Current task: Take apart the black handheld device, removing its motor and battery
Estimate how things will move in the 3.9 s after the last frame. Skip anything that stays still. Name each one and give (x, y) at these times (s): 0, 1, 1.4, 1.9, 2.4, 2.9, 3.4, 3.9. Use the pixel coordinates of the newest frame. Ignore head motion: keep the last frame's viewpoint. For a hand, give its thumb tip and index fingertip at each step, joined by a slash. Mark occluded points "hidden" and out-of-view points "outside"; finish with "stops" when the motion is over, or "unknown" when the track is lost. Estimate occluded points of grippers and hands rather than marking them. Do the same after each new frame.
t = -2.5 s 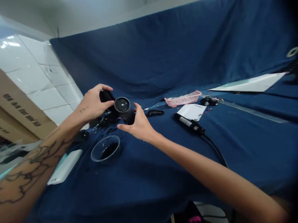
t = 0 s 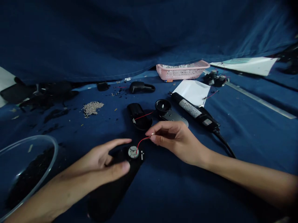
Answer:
black device cover with motor: (115, 180) (120, 163) (124, 158) (113, 150) (113, 148) (112, 147) (112, 150) (112, 151)
black device cover with motor: (170, 114) (170, 114) (170, 114) (170, 114) (170, 114) (169, 111) (165, 111) (164, 107)
black ribbed battery housing: (140, 117) (140, 117) (140, 117) (139, 117) (141, 125) (149, 138) (144, 132) (153, 129)
left hand: (130, 159)/(128, 141) (128, 155)/(127, 138) (131, 156)/(126, 145) (122, 145)/(107, 125) unknown
right hand: (149, 138)/(147, 137) (155, 162)/(151, 163) (154, 154)/(148, 150) (156, 143)/(148, 132) (156, 133)/(161, 138) (165, 118)/(175, 133) (178, 113)/(176, 112) (166, 114)/(162, 104)

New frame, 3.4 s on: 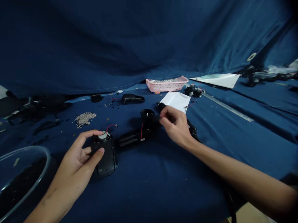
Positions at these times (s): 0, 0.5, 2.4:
black ribbed battery housing: (134, 138) (141, 135) (141, 135)
right hand: (163, 120)/(161, 119) (153, 121)/(150, 113) (154, 116)/(154, 114)

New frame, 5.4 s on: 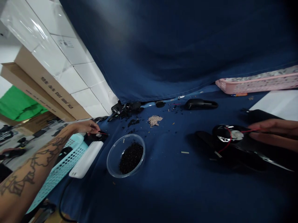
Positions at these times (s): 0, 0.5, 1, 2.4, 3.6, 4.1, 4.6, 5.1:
black device cover with motor: hidden (105, 111) (115, 111) hidden hidden hidden hidden hidden
black device cover with motor: hidden hidden (242, 150) (237, 150) (254, 149) outside outside outside
black ribbed battery housing: (217, 149) (217, 149) (217, 149) (217, 149) (217, 149) (217, 149) (219, 149) (210, 150)

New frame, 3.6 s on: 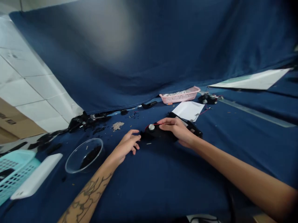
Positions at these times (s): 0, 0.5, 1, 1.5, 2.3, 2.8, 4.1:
black device cover with motor: (159, 133) (180, 153) (166, 158) (153, 167) (158, 149) (159, 152) (164, 153)
black ribbed battery housing: (144, 136) (144, 136) (150, 138) (145, 140) (140, 130) (142, 134) (142, 137)
left hand: (140, 137)/(140, 132) (150, 144)/(146, 149) (149, 145)/(147, 143) (145, 147)/(142, 143) (136, 138)/(135, 126) (139, 140)/(137, 130) (140, 142)/(136, 131)
right hand: (161, 127)/(158, 125) (180, 150)/(178, 145) (170, 158)/(167, 148) (165, 171)/(165, 158) (160, 153)/(156, 136) (164, 152)/(160, 149) (173, 140)/(164, 142)

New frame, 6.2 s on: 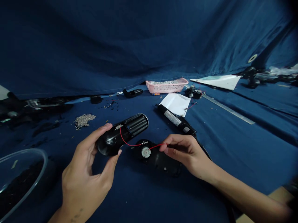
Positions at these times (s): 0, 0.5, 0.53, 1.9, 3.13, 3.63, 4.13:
black device cover with motor: (158, 160) (160, 155) (160, 156) (164, 180) stops
black ribbed battery housing: (123, 134) (122, 139) (122, 139) (119, 159) (112, 148) (119, 146) (121, 145)
black corded electric screwdriver: (176, 121) (176, 121) (176, 121) (176, 121) (164, 140) (159, 148) (159, 149)
left hand: (122, 148)/(107, 125) (122, 146)/(106, 124) (121, 145)/(105, 123) (112, 148)/(118, 119) (102, 127)/(116, 125) (113, 138)/(112, 123) (117, 143)/(115, 125)
right hand: (162, 148)/(161, 152) (160, 148)/(159, 141) (160, 148)/(158, 140) (170, 146)/(165, 133) (156, 145)/(155, 138) (152, 153)/(151, 146) (152, 154)/(152, 147)

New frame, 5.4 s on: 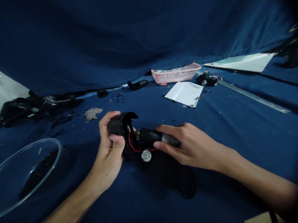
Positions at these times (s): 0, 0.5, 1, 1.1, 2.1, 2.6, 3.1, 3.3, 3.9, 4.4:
black ribbed battery housing: hidden (123, 132) (121, 133) (122, 133) (107, 137) (116, 138) (117, 134) (116, 132) (108, 134) (117, 131)
black corded electric screwdriver: (163, 139) (161, 138) (160, 140) (160, 141) (162, 134) (158, 144) (159, 140) stops
right hand: (156, 144)/(156, 135) (155, 143)/(155, 132) (154, 144)/(154, 133) (153, 145)/(154, 134) (157, 135)/(158, 127) (153, 147)/(151, 133) (153, 145)/(149, 130) (156, 139)/(152, 124) (153, 147)/(150, 135) (151, 145)/(149, 132)

